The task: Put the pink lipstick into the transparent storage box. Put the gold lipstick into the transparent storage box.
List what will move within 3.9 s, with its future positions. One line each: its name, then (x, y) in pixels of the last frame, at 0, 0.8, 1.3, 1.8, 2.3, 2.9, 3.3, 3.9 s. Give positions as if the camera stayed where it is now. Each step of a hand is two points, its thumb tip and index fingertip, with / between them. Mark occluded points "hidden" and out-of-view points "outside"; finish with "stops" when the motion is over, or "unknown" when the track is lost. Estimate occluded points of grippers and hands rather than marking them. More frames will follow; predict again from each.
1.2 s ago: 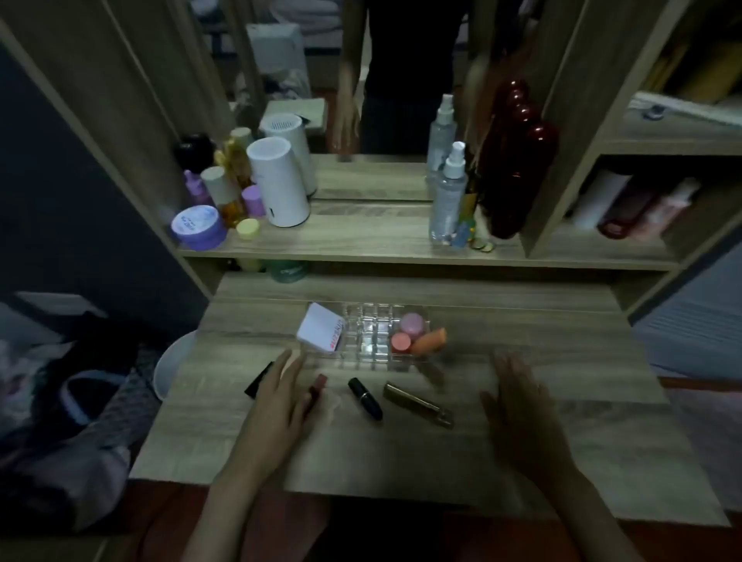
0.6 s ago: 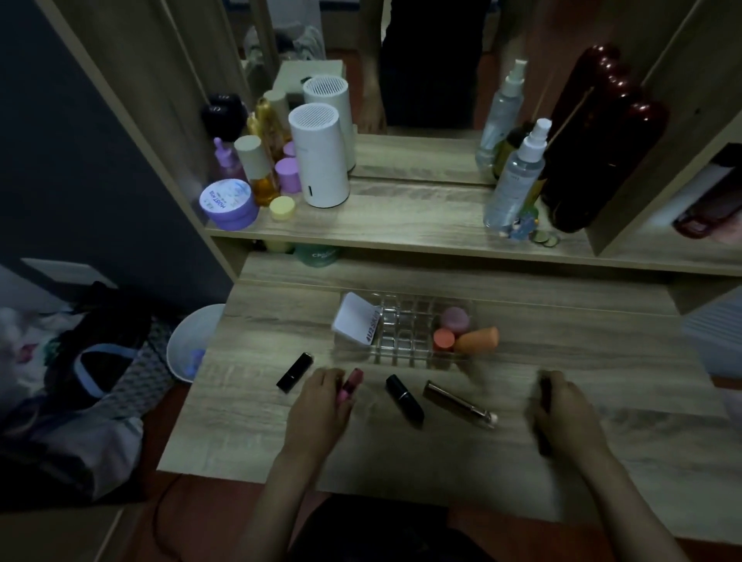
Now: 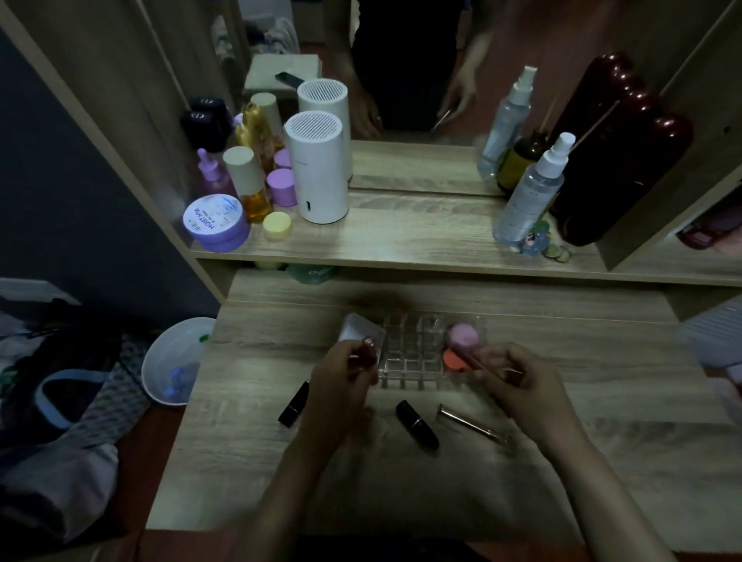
pink lipstick: (366, 352) (383, 309) (395, 310) stops
slim reddish-brown lipstick: (478, 362) (429, 320) (419, 311) (417, 309) (416, 315) stops
gold lipstick: (473, 426) (473, 426) (473, 426) (473, 426) (473, 426) (471, 425) (482, 403) (443, 318)
square black lipstick with silver end: (296, 403) (296, 403) (296, 403) (296, 403) (303, 399) (311, 394) (321, 383) (298, 402)
left hand: (374, 364)/(374, 350) (391, 315)/(392, 301) (397, 317)/(397, 308) (394, 321)/(392, 312) (342, 343)/(341, 313) (333, 392)/(325, 360) (339, 381)/(335, 346) (301, 410)/(291, 372)
right hand: (476, 376)/(473, 359) (427, 328)/(424, 316) (422, 318)/(415, 303) (415, 323)/(413, 306) (410, 326)/(423, 280) (483, 466)/(480, 428) (492, 415)/(481, 393) (455, 321)/(441, 304)

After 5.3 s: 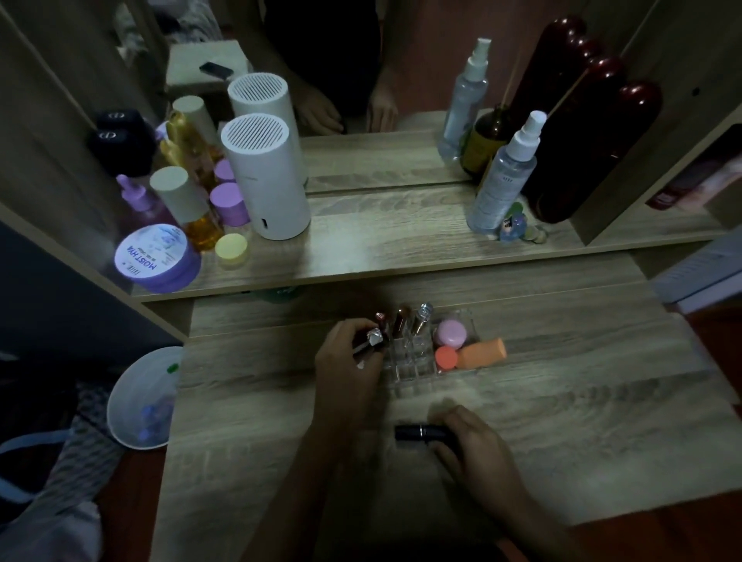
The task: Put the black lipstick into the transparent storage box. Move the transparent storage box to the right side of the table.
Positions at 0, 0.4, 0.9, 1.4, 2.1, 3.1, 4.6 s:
square black lipstick with silver end: (368, 343) (379, 344) (378, 346) (381, 353) hidden hidden (404, 361)
bullet-shaped black lipstick: (424, 435) (434, 350) (408, 343) stops
left hand: (379, 352)/(380, 329) (389, 353)/(386, 330) (380, 356)/(381, 333) (379, 361)/(381, 342) (397, 328)/(390, 301) (402, 316)/(398, 298) (342, 316)/(321, 297)
right hand: (432, 445)/(431, 426) (438, 361)/(429, 338) (413, 349)/(404, 332) (406, 350)/(402, 335) (423, 323)/(418, 292) (423, 319)/(419, 295) (588, 332)/(568, 316)

